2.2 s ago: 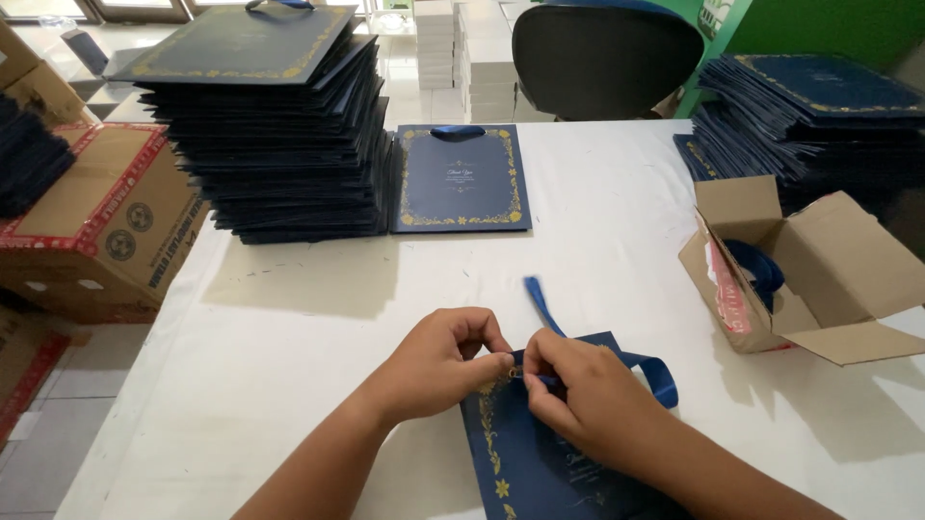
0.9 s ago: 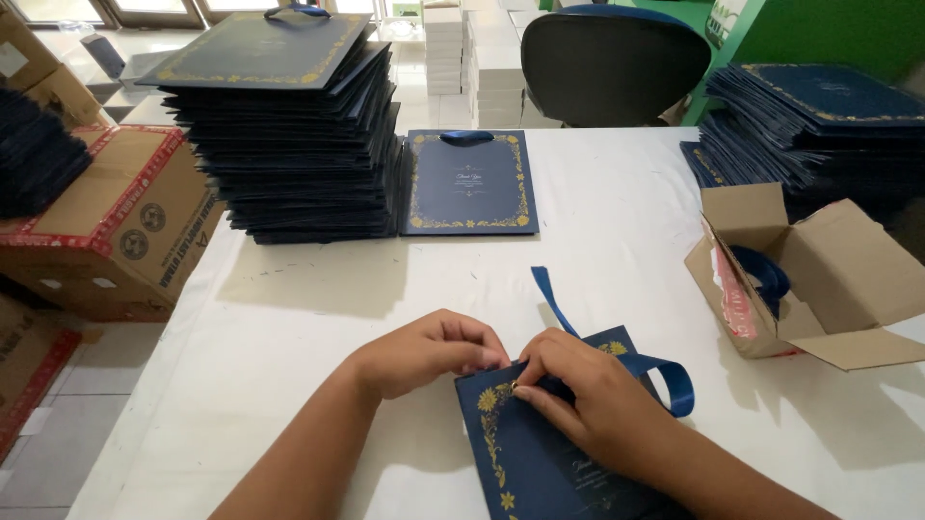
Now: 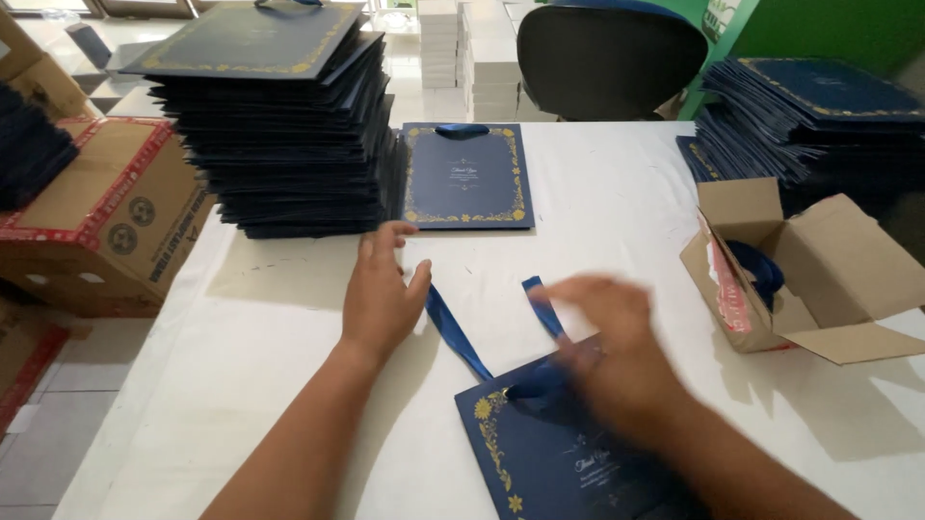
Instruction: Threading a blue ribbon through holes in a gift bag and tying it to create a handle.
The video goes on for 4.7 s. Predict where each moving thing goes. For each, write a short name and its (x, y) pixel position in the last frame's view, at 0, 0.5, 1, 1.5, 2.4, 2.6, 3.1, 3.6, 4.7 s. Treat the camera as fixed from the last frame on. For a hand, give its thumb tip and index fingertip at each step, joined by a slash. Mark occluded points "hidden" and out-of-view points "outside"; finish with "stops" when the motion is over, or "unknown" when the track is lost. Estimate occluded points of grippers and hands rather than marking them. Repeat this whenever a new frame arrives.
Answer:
navy gift bag with gold border: (581, 455) (593, 465) (545, 473) (548, 477) (553, 468) (549, 464) (555, 460) (561, 454) (564, 458)
blue satin ribbon: (532, 384) (554, 386) (528, 393) (533, 395) (532, 384) (530, 378) (530, 370) (526, 360) (531, 357)
left hand: (425, 262)/(415, 233) (483, 358)/(455, 379) (480, 319)/(464, 323) (486, 348)/(451, 363) (488, 298)/(459, 303) (489, 264)/(466, 254) (487, 266)/(495, 262) (509, 281)/(518, 276) (505, 283)/(516, 266)
right hand: (555, 340)/(537, 298) (557, 345)/(579, 349) (559, 306)/(566, 311) (557, 343)/(570, 357) (562, 289)/(576, 288) (540, 286)/(559, 279) (526, 270)/(530, 256) (523, 273)/(521, 282) (503, 292)/(509, 297)

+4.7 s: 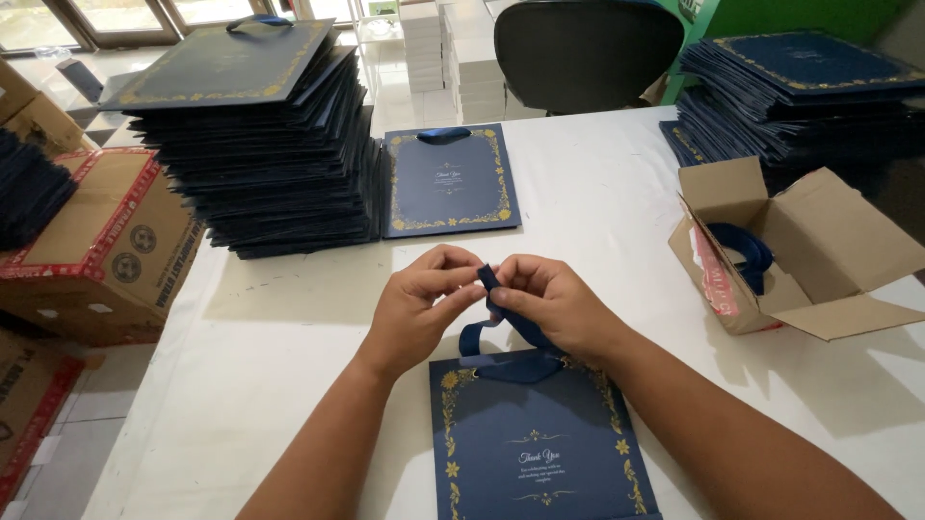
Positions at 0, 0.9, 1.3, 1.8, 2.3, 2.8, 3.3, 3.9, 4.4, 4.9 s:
navy gift bag with gold border: (538, 454) (522, 445) (522, 444) (515, 423) (517, 398) (507, 395) (505, 396) (488, 404) (492, 404) (494, 407)
blue satin ribbon: (513, 354) (497, 349) (490, 346) (474, 328) (477, 298) (475, 317) (477, 302) (471, 312) (476, 310) (478, 308)
left hand: (482, 283)/(492, 265) (449, 254)/(466, 246) (442, 251)/(457, 242) (425, 245)/(438, 238) (453, 263)/(451, 236) (464, 308)/(457, 230) (457, 317)/(455, 240) (467, 306)/(449, 214) (476, 301)/(468, 214) (474, 301)/(477, 223)
right hand: (482, 292)/(488, 296) (483, 305)/(488, 297) (484, 306)/(489, 287) (485, 309)/(475, 316) (500, 287)/(492, 297) (474, 312)/(481, 323) (478, 302)/(481, 311) (486, 302)/(483, 299) (494, 302)/(485, 312) (494, 304)/(476, 314)

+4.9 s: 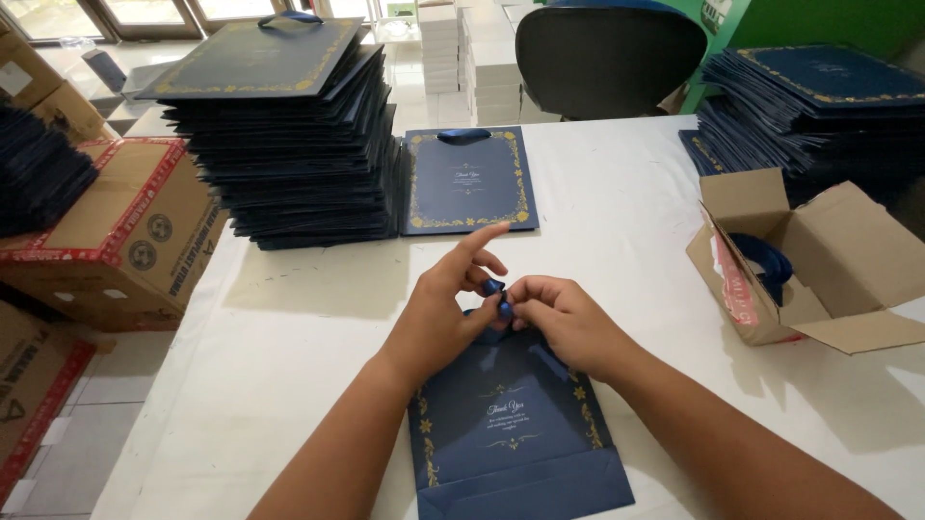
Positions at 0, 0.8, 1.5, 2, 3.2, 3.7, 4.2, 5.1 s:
blue satin ribbon: (497, 308) (504, 315) (502, 315) (498, 316) (515, 328) (513, 327) (513, 326) (502, 325)
left hand: (493, 300)/(500, 223) (496, 306)/(501, 218) (503, 285)/(500, 259) (499, 283)/(503, 282) (522, 302)/(526, 290) (512, 305)/(518, 302) (507, 294)/(517, 244) (503, 296)/(501, 279)
right hand: (513, 305)/(494, 314) (508, 306)/(507, 262) (517, 296)/(508, 287) (512, 294)/(514, 282) (516, 290)/(520, 279) (519, 280)/(529, 266) (507, 295)/(511, 253) (511, 293)/(511, 275)

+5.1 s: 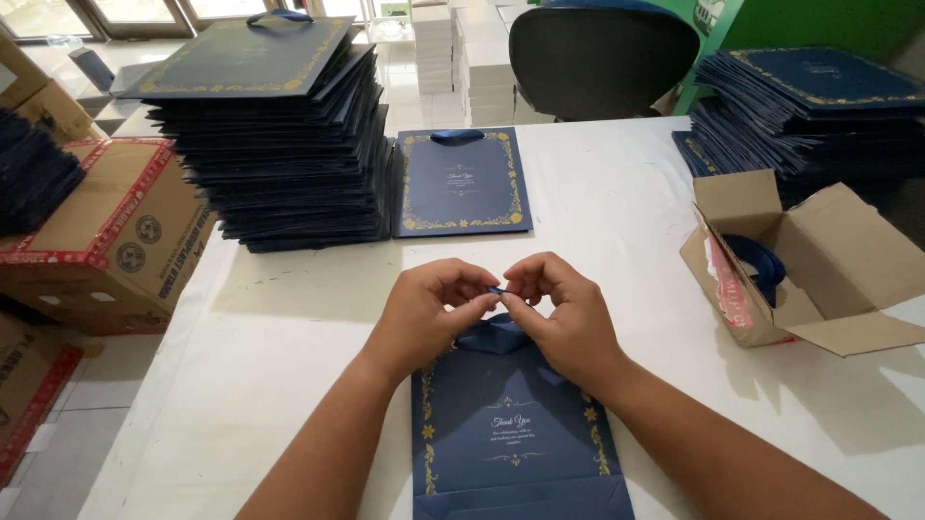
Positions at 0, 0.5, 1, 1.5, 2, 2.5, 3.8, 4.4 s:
blue satin ribbon: (496, 329) (497, 330) (501, 332) (495, 332) (498, 332) (498, 333) (514, 332) (517, 333)
left hand: (497, 300)/(495, 282) (498, 308)/(506, 284) (489, 308)/(493, 293) (484, 291)/(492, 277) (484, 277)/(488, 278) (482, 275)/(488, 276) (510, 298)/(521, 299) (517, 307)/(526, 304)
right hand: (505, 297)/(505, 278) (504, 301)/(501, 270) (507, 304)/(507, 277) (505, 287)/(502, 288) (509, 288)/(503, 296) (504, 289)/(502, 298) (505, 300)/(516, 276) (534, 305)/(536, 299)

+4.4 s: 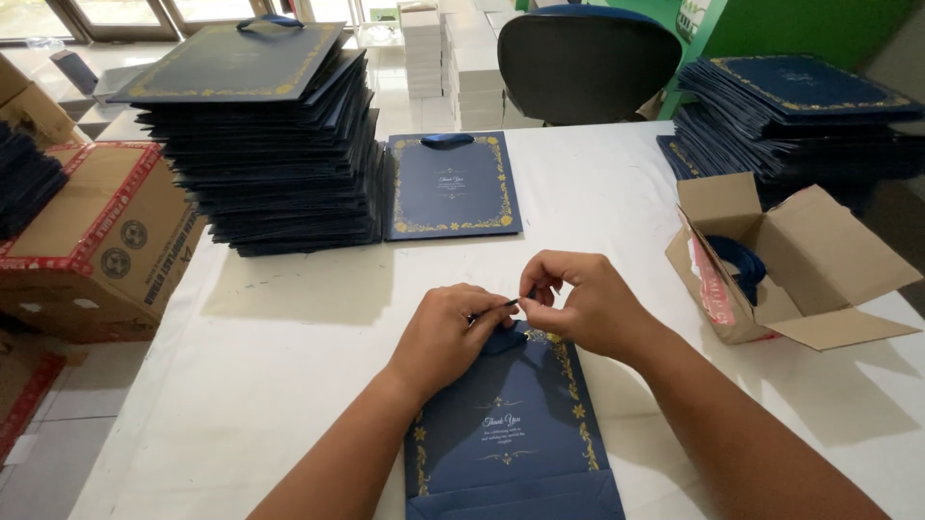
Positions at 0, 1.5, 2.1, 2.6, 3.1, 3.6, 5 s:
navy gift bag with gold border: (502, 423) (590, 469) (574, 427) (562, 414) (434, 424) (554, 268) (443, 193)
blue satin ribbon: (506, 334) outside (586, 482) (565, 384) (571, 261) (574, 185) hidden
left hand: (506, 308)/(515, 305) outside/(512, 508) (539, 491)/(478, 466) (477, 398)/(434, 364) (454, 286)/(473, 321) (451, 326)/(453, 280) (459, 327)/(448, 285)
right hand: (522, 305)/(524, 300) outside/(600, 490) outside/(599, 400) (652, 429)/(645, 321) (604, 370)/(543, 346) (603, 288)/(595, 273) (394, 189)/(410, 157)

